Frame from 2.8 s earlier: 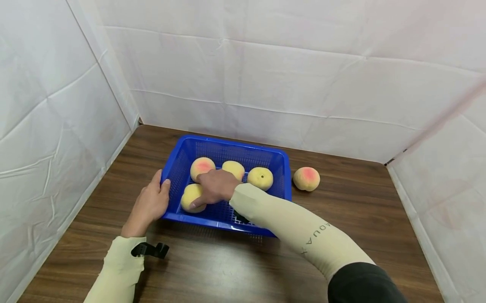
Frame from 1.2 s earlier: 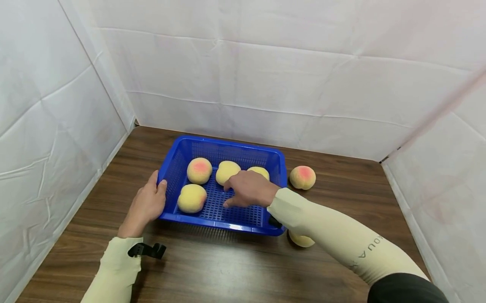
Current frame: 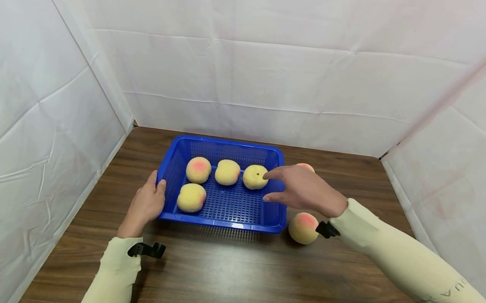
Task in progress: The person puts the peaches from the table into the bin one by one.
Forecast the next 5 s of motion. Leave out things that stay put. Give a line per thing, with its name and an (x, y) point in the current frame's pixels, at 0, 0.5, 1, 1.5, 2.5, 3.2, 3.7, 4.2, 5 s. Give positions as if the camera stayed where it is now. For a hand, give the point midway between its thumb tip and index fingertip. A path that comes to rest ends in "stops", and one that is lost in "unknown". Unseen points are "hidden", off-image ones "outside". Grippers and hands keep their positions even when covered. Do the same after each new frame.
yellow peach with pink blush: (304, 228) (304, 228) (304, 228) (303, 228) (302, 227) (307, 223) (312, 223) (314, 220) (309, 214)
right hand: (265, 188) (285, 194) (296, 203) (290, 217) (289, 223) (294, 220) (299, 221) (300, 219) (296, 212)

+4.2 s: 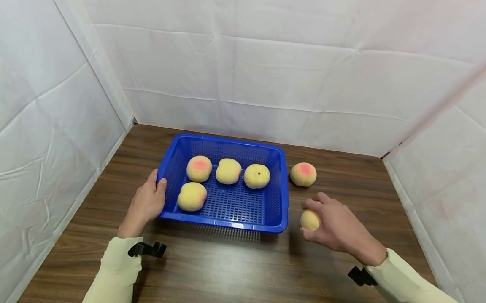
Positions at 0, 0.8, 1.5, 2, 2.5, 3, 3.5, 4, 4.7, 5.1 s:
yellow peach with pink blush: (316, 221) (311, 214) (293, 202) (274, 195) (257, 192) (242, 187) (229, 182) (221, 179) (221, 179) hidden
right hand: (302, 219) (297, 212) (281, 201) (263, 195) (246, 193) (234, 190) (220, 186) (213, 183) (211, 183) unknown

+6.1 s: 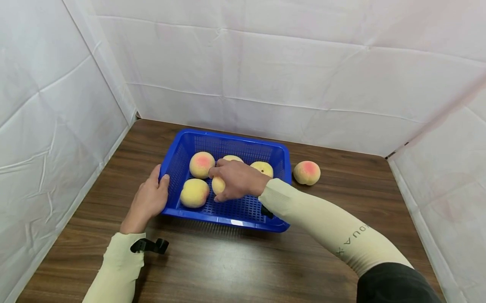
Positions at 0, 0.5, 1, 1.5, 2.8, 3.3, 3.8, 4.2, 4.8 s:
yellow peach with pink blush: (225, 185) (225, 187) (226, 192) (227, 197) stops
right hand: (216, 190) (217, 192) (218, 196) (219, 201) (222, 203) (221, 201) (221, 202) (223, 199) (227, 201)

